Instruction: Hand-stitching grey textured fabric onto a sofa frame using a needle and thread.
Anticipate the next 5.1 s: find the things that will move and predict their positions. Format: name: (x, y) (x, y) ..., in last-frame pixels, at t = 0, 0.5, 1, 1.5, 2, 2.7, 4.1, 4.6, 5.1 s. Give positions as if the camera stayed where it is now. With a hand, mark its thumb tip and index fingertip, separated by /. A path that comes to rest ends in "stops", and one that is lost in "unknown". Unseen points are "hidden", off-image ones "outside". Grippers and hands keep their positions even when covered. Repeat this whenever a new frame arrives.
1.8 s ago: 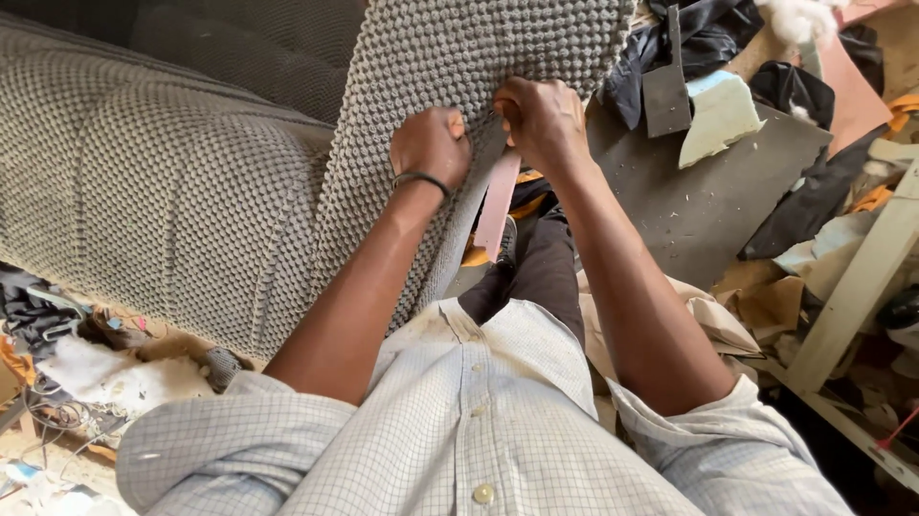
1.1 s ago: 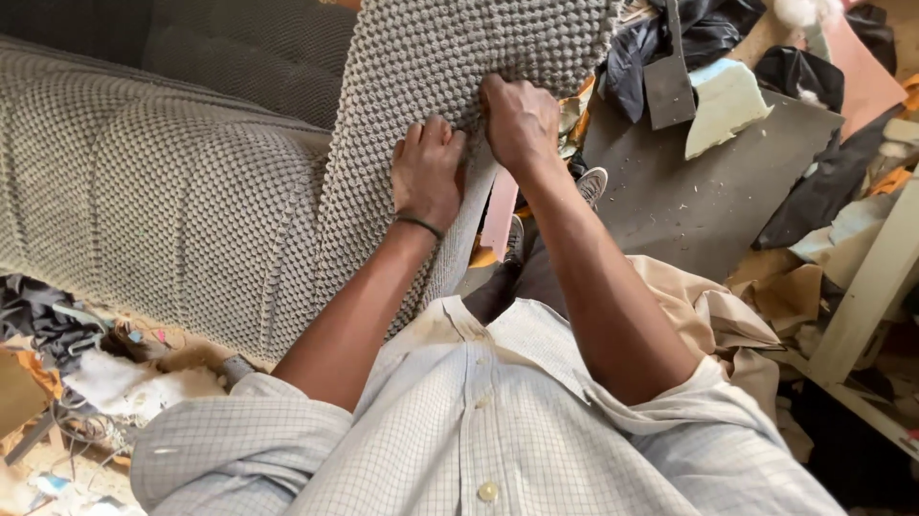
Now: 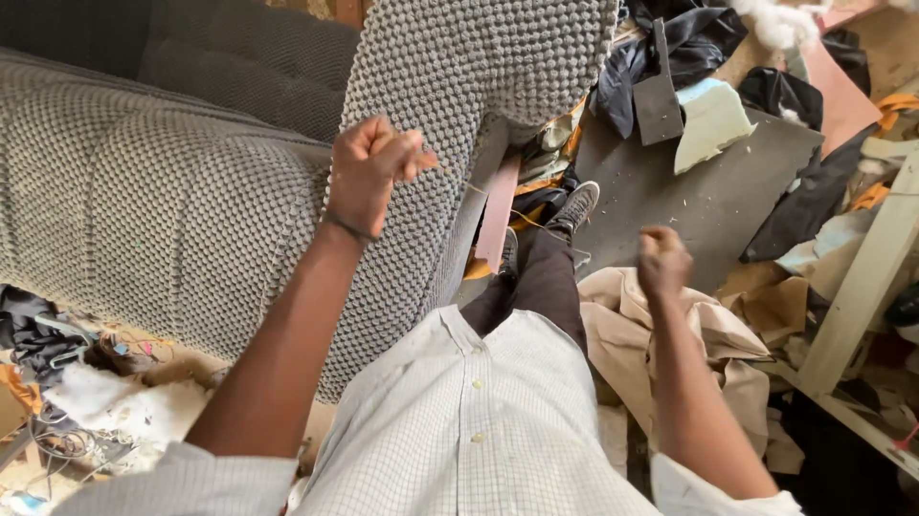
sewing needle with yellowish thread: (543, 225) (497, 157) (487, 146) (505, 227) (474, 138) hidden hidden hidden (465, 188)
left hand: (433, 140)/(408, 168) (465, 270)/(456, 276) (464, 200)/(455, 191) (512, 279)/(509, 265) (459, 185)/(429, 126) (446, 187)/(431, 127) (419, 179)/(431, 124) (446, 180)/(457, 167) (470, 189)/(469, 193)
right hand: (644, 237)/(644, 230) (513, 142)/(512, 143) (501, 143)/(496, 134) (482, 128)/(478, 123) (488, 128)/(478, 129) (492, 140)/(481, 139) (499, 125)/(486, 123) (487, 136)/(482, 136) (479, 200)/(469, 200)

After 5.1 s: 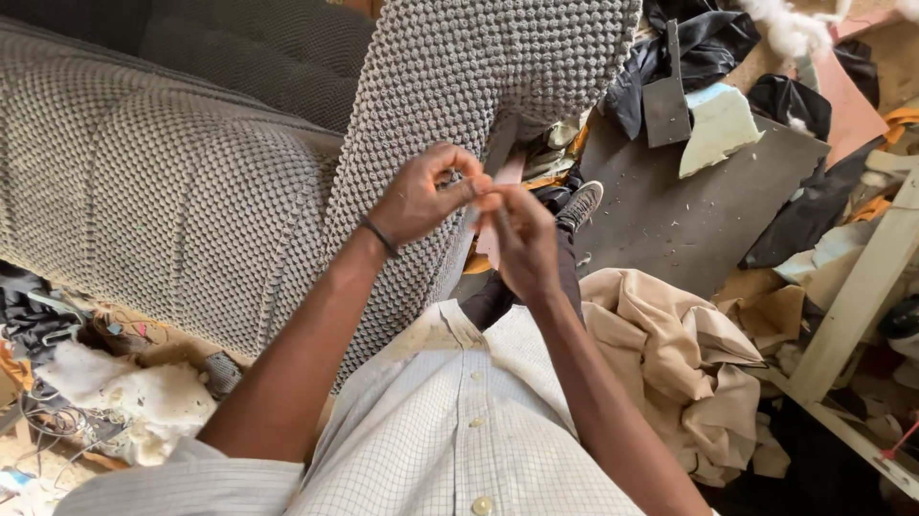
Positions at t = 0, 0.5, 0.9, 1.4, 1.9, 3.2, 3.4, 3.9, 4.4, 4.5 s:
sewing needle with yellowish thread: (482, 188) (563, 228) (466, 205) (463, 232) (522, 204) (493, 139) (485, 146) (473, 146) (492, 141) (499, 141)
left hand: (488, 189)/(485, 193) (483, 156)/(447, 178) (463, 254)/(437, 265) (461, 295)/(435, 307) (519, 196)/(520, 188) (461, 160)/(444, 180) (463, 168)/(445, 188) (455, 196)/(441, 217) stops
right hand: (496, 200)/(485, 200) (682, 265)/(677, 265) (489, 188)/(479, 186) (470, 220)/(465, 216) (519, 224)/(514, 219) (522, 106)/(503, 122) (496, 120)/(501, 125) (473, 132)/(500, 130) (512, 138)/(508, 119) (522, 144)/(513, 115)

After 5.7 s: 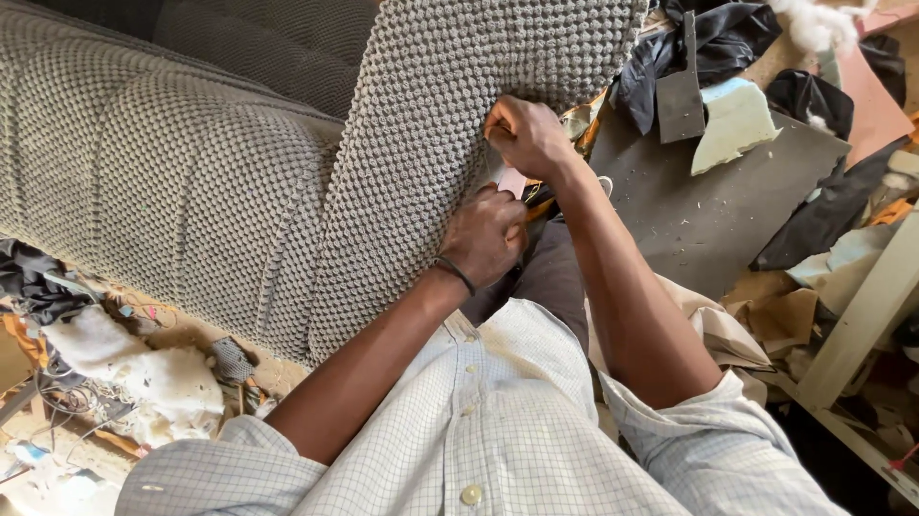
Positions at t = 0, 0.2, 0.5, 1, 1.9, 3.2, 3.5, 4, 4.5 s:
sewing needle with yellowish thread: (487, 133) (489, 127) (488, 129) (514, 152) (576, 205) (481, 150) (480, 156) hidden hidden
left hand: (511, 227)/(511, 238) (545, 266)/(534, 232) (480, 194)/(474, 181) (435, 184)/(461, 164) (561, 239)/(538, 212) (491, 302)/(476, 306) (494, 304)/(478, 309) (461, 208)/(456, 199) (454, 198)/(456, 198)
right hand: (490, 129)/(489, 130) (492, 130)/(494, 128) (491, 120)/(498, 121) (490, 130)/(493, 126) (633, 157)/(609, 161) (489, 142)/(483, 138) (490, 152)/(484, 152) (490, 174)/(490, 164) (504, 149)/(498, 145)

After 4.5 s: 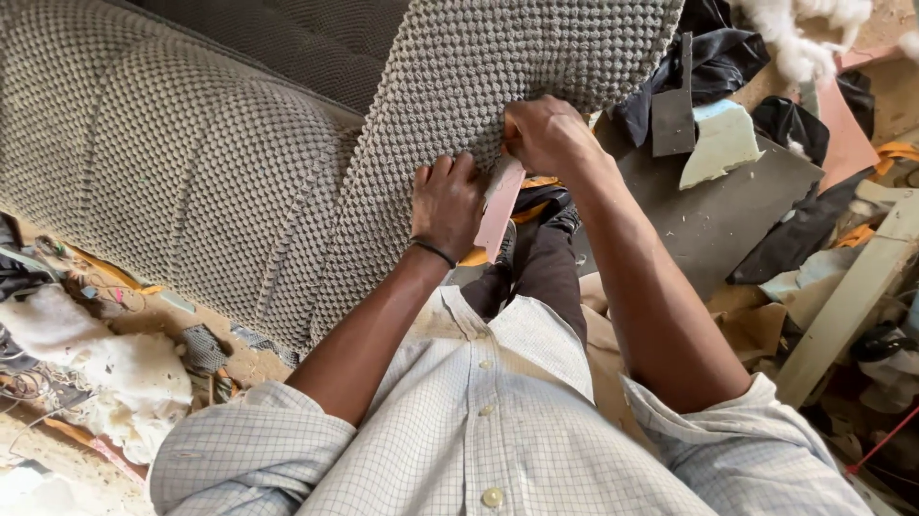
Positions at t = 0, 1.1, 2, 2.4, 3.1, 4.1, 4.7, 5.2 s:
sewing needle with yellowish thread: hidden (485, 204) (542, 195) (505, 172) (493, 167) (495, 162) (463, 213) (606, 234)
left hand: (473, 188)/(475, 189) (480, 198)/(473, 204) (446, 227)/(423, 238) (455, 237)/(431, 247) (528, 288)/(516, 295) (468, 200)/(474, 188) (479, 220)/(472, 218) (550, 247)/(527, 224)
right hand: (526, 144)/(520, 139) (492, 209)/(480, 201) (561, 194)/(561, 184) (507, 165)/(503, 162) (499, 165)/(496, 162) (508, 162)/(503, 155) (482, 233)/(468, 220) (691, 187)/(679, 194)

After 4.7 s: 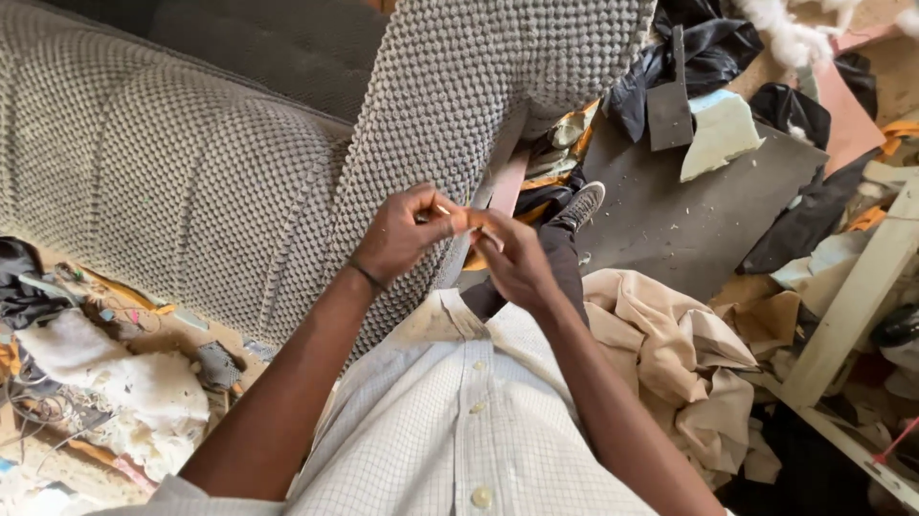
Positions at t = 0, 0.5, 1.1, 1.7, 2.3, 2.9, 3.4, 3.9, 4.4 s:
sewing needle with yellowish thread: (457, 216) (601, 230) (482, 262) (592, 211) (492, 185) (487, 172) (486, 176) (480, 184) (476, 177)
left hand: (472, 222)/(466, 221) (546, 246)/(523, 225) (500, 336)/(482, 352) (516, 214)/(493, 227) (498, 270)/(487, 276) (496, 270)/(485, 279) (497, 263)/(483, 270) (528, 271)/(517, 270) (467, 227)/(464, 212)
right hand: (477, 236)/(462, 223) (682, 178)/(671, 186) (475, 226)/(466, 231) (624, 220)/(615, 220) (497, 182)/(494, 175) (494, 166)/(490, 160) (491, 175)/(493, 169) (485, 189)/(489, 177) (483, 172)/(492, 180)

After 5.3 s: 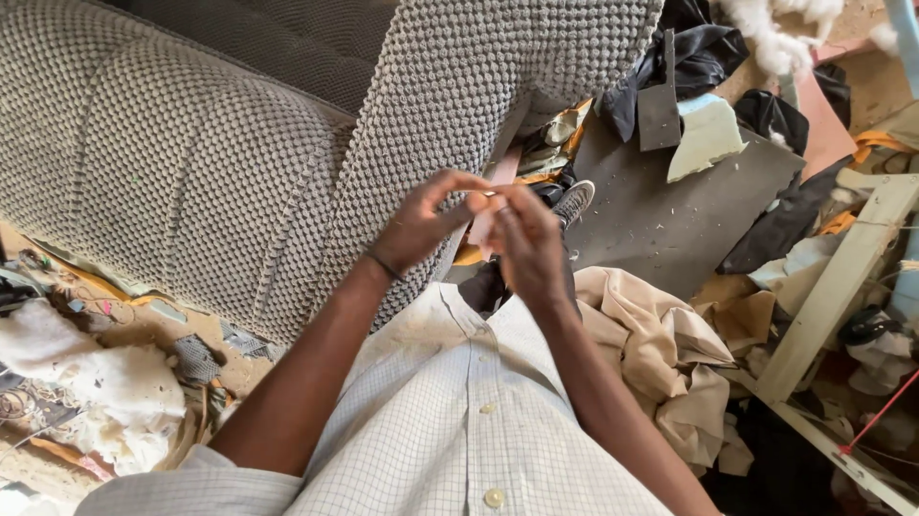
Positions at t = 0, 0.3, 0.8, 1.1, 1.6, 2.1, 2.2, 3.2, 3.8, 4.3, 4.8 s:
sewing needle with yellowish thread: (488, 192) (595, 206) (485, 181) (478, 182) (472, 176) (480, 171) (466, 177) (477, 211) (554, 241) (474, 184) (470, 193)
left hand: (490, 198)/(489, 198) (494, 205)/(474, 215) (432, 259)/(413, 268) (454, 258)/(435, 263) (486, 234)/(478, 234) (456, 192)/(445, 193) (454, 190)/(443, 192) (490, 209)/(486, 201) (432, 195)/(409, 220) (452, 266)/(432, 273) (452, 259)/(425, 264)
right hand: (501, 195)/(484, 198) (719, 145)/(697, 145) (496, 180)/(494, 177) (486, 175)/(481, 172) (477, 181)/(476, 172) (482, 172)/(491, 167) (475, 180)/(480, 175) (487, 212)/(477, 215) (659, 217)/(655, 216) (479, 184)/(477, 181) (475, 188)/(475, 186)

